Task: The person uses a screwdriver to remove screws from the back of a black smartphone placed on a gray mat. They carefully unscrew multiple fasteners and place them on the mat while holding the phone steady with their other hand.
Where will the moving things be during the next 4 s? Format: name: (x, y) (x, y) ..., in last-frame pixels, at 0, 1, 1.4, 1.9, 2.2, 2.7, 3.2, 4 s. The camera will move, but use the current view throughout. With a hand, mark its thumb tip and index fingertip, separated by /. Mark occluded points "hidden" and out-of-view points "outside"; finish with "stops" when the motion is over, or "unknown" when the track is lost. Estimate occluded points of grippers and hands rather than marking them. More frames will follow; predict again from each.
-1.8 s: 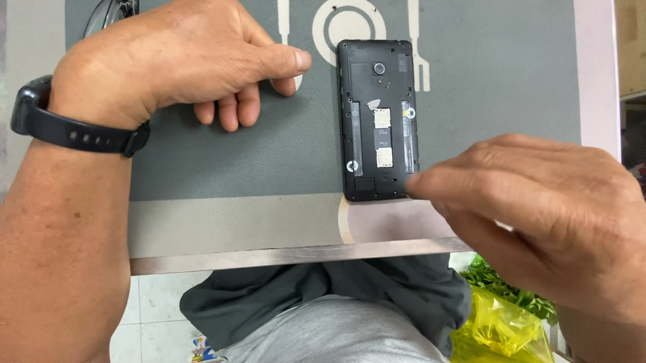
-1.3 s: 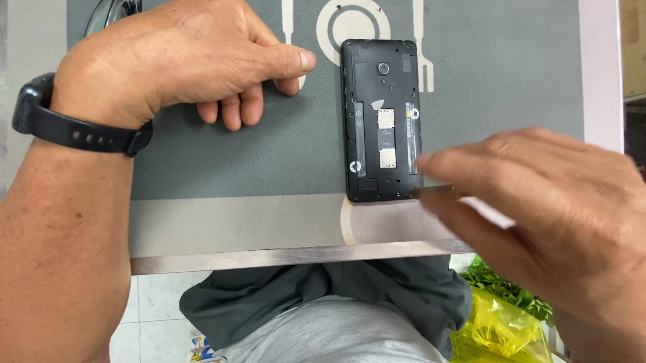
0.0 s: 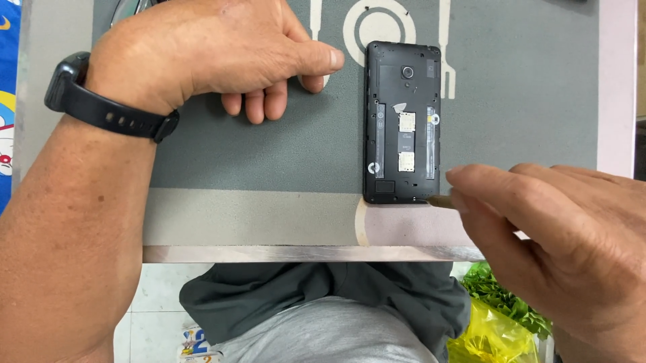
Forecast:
gold precision screwdriver: (444, 202) (447, 202) (449, 202) (470, 201) (480, 199) outside outside outside
tiny black screw: (415, 199) (419, 199) (418, 198) (425, 198) (429, 198) outside (395, 4) hidden
left hand: (334, 64)/(310, 106) (340, 62)/(314, 105) (340, 60)/(316, 106) (341, 64)/(315, 107) (341, 63)/(317, 108) (347, 22)/(304, 64) (381, 26)/(380, 7) (386, 12)/(363, 38)
right hand: (465, 180)/(461, 178) (482, 180)/(451, 175) (461, 200)/(453, 171) (462, 192)/(463, 164) (502, 182)/(494, 160) outside outside outside

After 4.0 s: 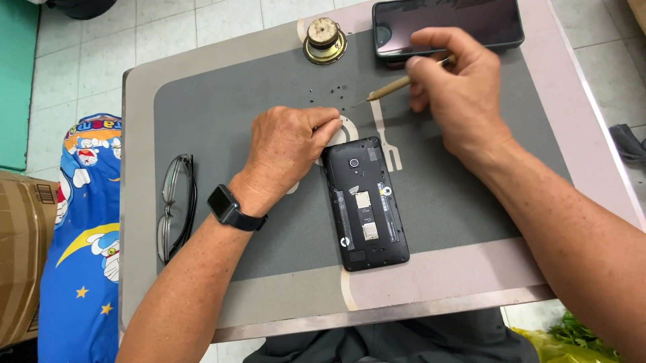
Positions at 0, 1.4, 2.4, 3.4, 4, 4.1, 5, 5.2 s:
gold precision screwdriver: (396, 86) (484, 235) (383, 275) (357, 278) (355, 278) (355, 278) (343, 281) (333, 284)
tiny black screw: hidden hidden (354, 268) (338, 276) (337, 277) (337, 278) (330, 279) (323, 282)
left hand: (334, 119)/(322, 141) (327, 174)/(292, 191) (366, 211)/(310, 203) (368, 201)/(318, 189) (367, 200)/(313, 189) (367, 200)/(314, 189) (365, 200)/(314, 190) (363, 196)/(314, 190)
right hand: (413, 64)/(411, 41) (523, 194)/(529, 175) (414, 260)/(389, 249) (382, 252)/(357, 260) (379, 251)/(345, 249) (378, 251)/(348, 253) (369, 278)/(344, 275) (362, 284)/(335, 283)

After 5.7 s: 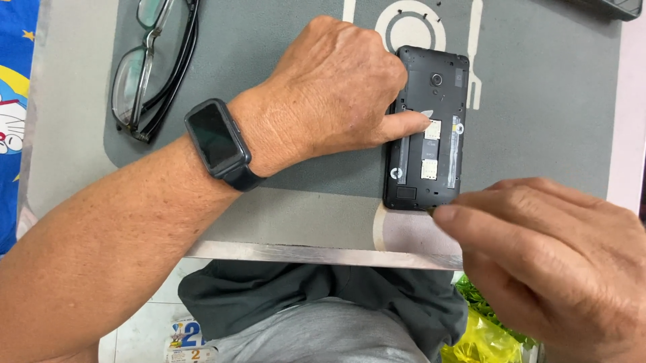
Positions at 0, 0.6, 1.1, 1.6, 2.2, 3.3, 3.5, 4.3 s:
gold precision screwdriver: (432, 211) (440, 214) (441, 214) (447, 216) (465, 217) (441, 211) stops
right hand: (472, 226)/(442, 207) (484, 212)/(454, 205) (464, 210)/(460, 188) (474, 214)/(459, 182) (463, 216)/(469, 175) (463, 209)/(464, 186) (477, 219)/(437, 192) (469, 220)/(444, 194)

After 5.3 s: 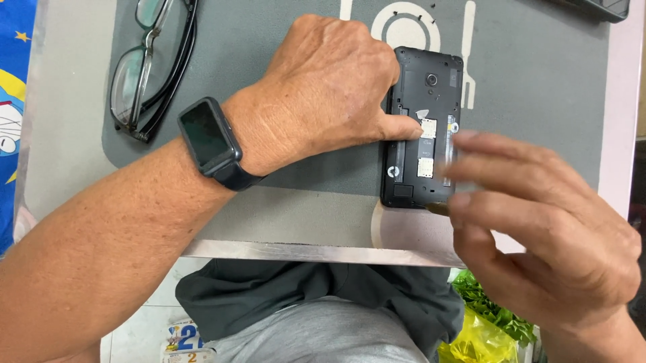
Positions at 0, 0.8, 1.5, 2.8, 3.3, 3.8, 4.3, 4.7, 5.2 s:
gold precision screwdriver: (439, 209) (437, 206) (478, 200) (450, 201) (503, 188) (512, 2) outside outside outside
tiny black screw: (413, 204) (414, 202) (424, 195) (421, 197) (431, 189) (446, 11) (428, 1) (422, 6) (420, 6)
left hand: (417, 125)/(359, 95) (418, 124)/(355, 98) (416, 120)/(352, 98) (417, 120)/(358, 98) (409, 113)/(347, 100) (396, 104)/(350, 97) (404, 27)/outside (414, 14)/(404, 16) (407, 9)/(385, 28)
right hand: (466, 198)/(457, 202) (450, 199)/(455, 170) (460, 185)/(475, 166) (471, 191)/(467, 167) (524, 185)/(529, 138) outside outside outside outside

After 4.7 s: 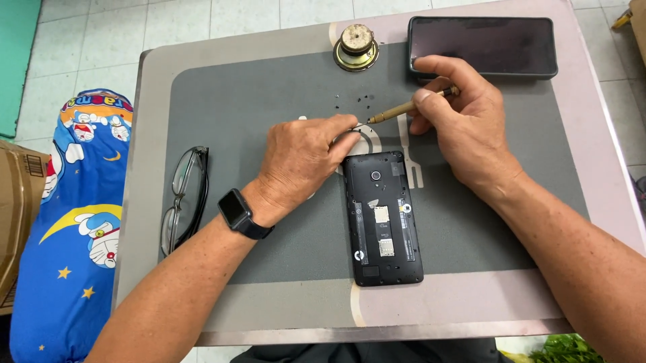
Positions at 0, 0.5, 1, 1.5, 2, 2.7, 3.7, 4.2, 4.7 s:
gold precision screwdriver: (402, 109) (417, 105) (425, 108) (433, 108) (456, 91) (455, 111) (447, 122) (439, 131) (439, 166)
left hand: (353, 132)/(344, 137) (349, 129)/(334, 147) (340, 138)/(346, 129) (293, 150)/(292, 159) (298, 156)/(295, 165) (298, 158)/(295, 165) (300, 163)/(296, 162) (297, 163)/(294, 166) (301, 161)/(296, 161)
right hand: (419, 95)/(415, 66) (437, 89)/(432, 61) (446, 83)/(438, 57) (455, 71)/(442, 64) (475, 65)/(490, 88) (459, 77)/(450, 70) (446, 86)/(459, 100) (437, 100)/(455, 109) (432, 132)/(421, 105)

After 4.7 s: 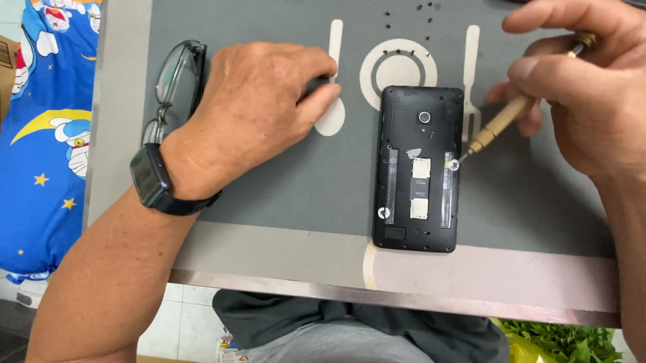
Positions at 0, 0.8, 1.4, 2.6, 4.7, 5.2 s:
gold precision screwdriver: (507, 116) (527, 88) (517, 84) (513, 61) (495, 23) hidden
left hand: (328, 83)/(321, 82) (360, 107)/(350, 123) (361, 109)/(349, 122) (356, 126)/(348, 119) (334, 154)/(368, 153) (403, 141)/(400, 126)
right hand: (514, 68)/(511, 25) (541, 48)/(531, 17) (536, 38)/(527, 6) (538, 16)/outside (574, 7)/(535, 19) unknown

